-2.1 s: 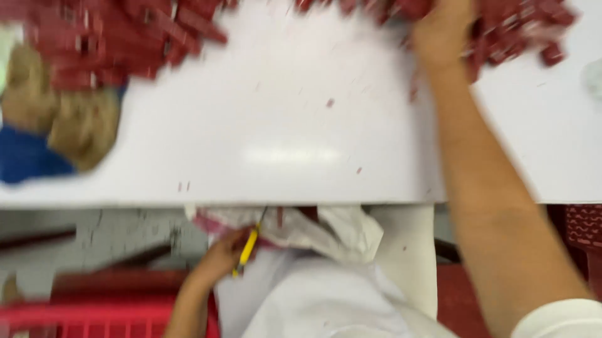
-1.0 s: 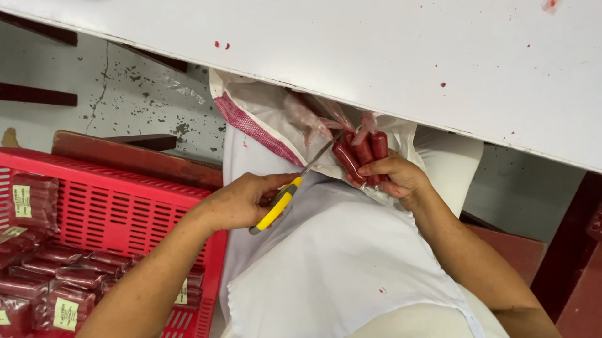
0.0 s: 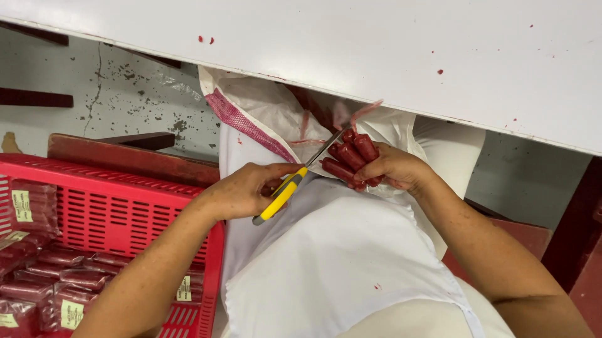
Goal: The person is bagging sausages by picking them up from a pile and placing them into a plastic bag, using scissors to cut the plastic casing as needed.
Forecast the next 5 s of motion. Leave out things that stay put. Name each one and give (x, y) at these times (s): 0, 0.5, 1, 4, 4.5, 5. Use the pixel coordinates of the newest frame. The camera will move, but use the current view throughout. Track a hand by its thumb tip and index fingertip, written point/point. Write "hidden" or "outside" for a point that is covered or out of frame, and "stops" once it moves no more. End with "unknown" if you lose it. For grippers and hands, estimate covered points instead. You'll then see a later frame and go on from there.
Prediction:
yellow-handled scissors: (297, 177) (306, 177) (306, 183) hidden hidden (275, 142)
left hand: (282, 205)/(299, 169) (287, 202)/(306, 171) (290, 212)/(309, 178) unknown
right hand: (358, 180)/(350, 160) (363, 180)/(354, 152) (359, 184)/(351, 154) outside outside outside

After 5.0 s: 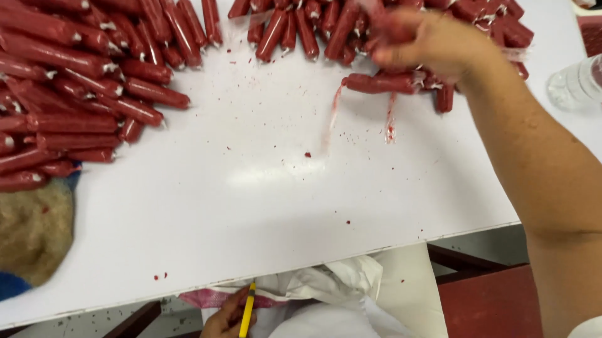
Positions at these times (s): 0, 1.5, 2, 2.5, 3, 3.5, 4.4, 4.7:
yellow-handled scissors: (249, 305) (251, 293) (251, 306) outside outside outside outside outside
bunch of red sausages: (393, 33) outside (432, 40) (340, 326) (325, 294) (321, 296) stops
left hand: (254, 318)/(249, 285) (251, 281)/(251, 296) (251, 325)/(250, 290) outside outside outside outside outside
right hand: (381, 52)/(375, 33) (494, 11)/outside (420, 61)/(440, 19) outside/(336, 321) (322, 302)/(315, 293) (320, 304)/(310, 297) (327, 312)/(321, 300) (331, 318)/(323, 298)

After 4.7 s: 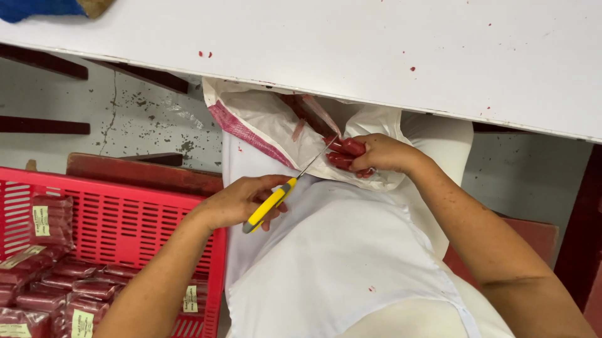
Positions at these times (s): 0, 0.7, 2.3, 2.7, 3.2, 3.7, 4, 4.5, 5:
yellow-handled scissors: (290, 184) (290, 181) hidden outside stops
single red sausage: outside outside outside (442, 35) (441, 35) (386, 99) (375, 131) (376, 80) (398, 48)
right hand: (350, 170)/(346, 156) (352, 163)/(351, 154) outside outside (431, 51)/(423, 57) (383, 140)/(372, 145) (431, 125)/(435, 123) (401, 97)/(399, 97) (418, 50)/(408, 48)

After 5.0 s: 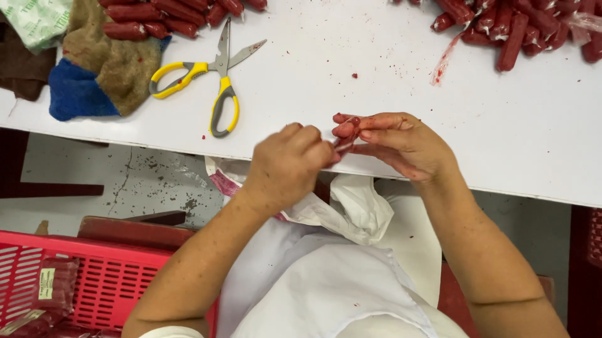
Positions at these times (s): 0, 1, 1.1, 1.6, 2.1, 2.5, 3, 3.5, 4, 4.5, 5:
single red sausage: (343, 139) (351, 207) (352, 206) (333, 166) (322, 233) (313, 154) (345, 157) (347, 165) (340, 155) (363, 182) (386, 210)
left hand: (332, 154)/(327, 156) (340, 175)/(345, 193) (336, 185)/(344, 199) (310, 204)/(318, 215) (326, 206)/(334, 201) (339, 174)/(344, 177) (337, 172)/(339, 181) (359, 187)/(347, 159) (344, 178)/(324, 145) (349, 180)/(355, 178) (253, 105)/(238, 62)
right hand: (359, 140)/(351, 139) (354, 208)/(349, 219) (357, 203)/(355, 213) (322, 204)/(324, 206) (345, 215)/(341, 209) (333, 159)/(335, 158) (373, 168)/(351, 180) (357, 169)/(348, 174) (332, 154)/(343, 142) (341, 183)/(323, 173) (397, 180)/(369, 152)

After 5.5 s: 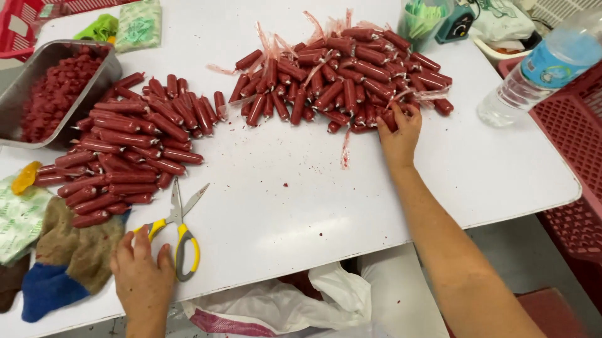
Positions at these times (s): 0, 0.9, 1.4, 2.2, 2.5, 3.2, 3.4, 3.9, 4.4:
yellow-handled scissors: (171, 226) (171, 226) (171, 226) (181, 299) outside outside outside outside outside
bunch of red sausages: (393, 116) (370, 68) (365, 147) (356, 297) (306, 286) (313, 294) (317, 294) (312, 302) (312, 303)
left hand: (164, 249)/(146, 227) (160, 242)/(148, 229) (149, 245)/(128, 234) outside/(179, 295) outside outside outside outside outside
right hand: (380, 119)/(393, 103) (365, 83)/(382, 70) unknown

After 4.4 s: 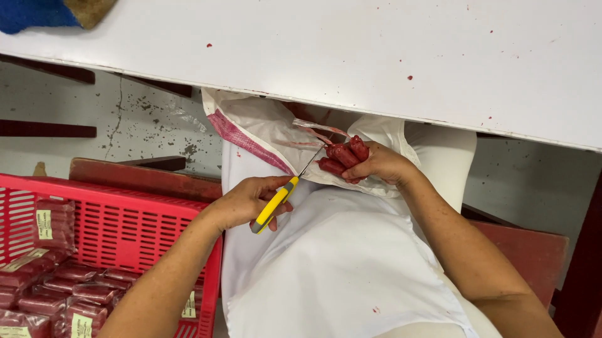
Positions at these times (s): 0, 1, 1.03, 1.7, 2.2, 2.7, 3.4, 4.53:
yellow-handled scissors: (292, 184) (284, 190) (284, 189) (284, 195) (285, 194) (300, 179) (296, 182) (264, 159)
left hand: (286, 211)/(294, 182) (274, 221)/(288, 188) (274, 219)/(288, 187) (272, 226)/(288, 188) (278, 228)/(291, 187) (292, 208)/(304, 176) (281, 211)/(297, 176) (267, 187)/(270, 152)
right hand: (342, 178)/(339, 156) (345, 178)/(345, 154) (345, 178)/(346, 153) (345, 179)/(343, 153) (346, 171)/(346, 144) (345, 175)/(340, 149) (345, 170)/(337, 145) (354, 180)/(333, 147)

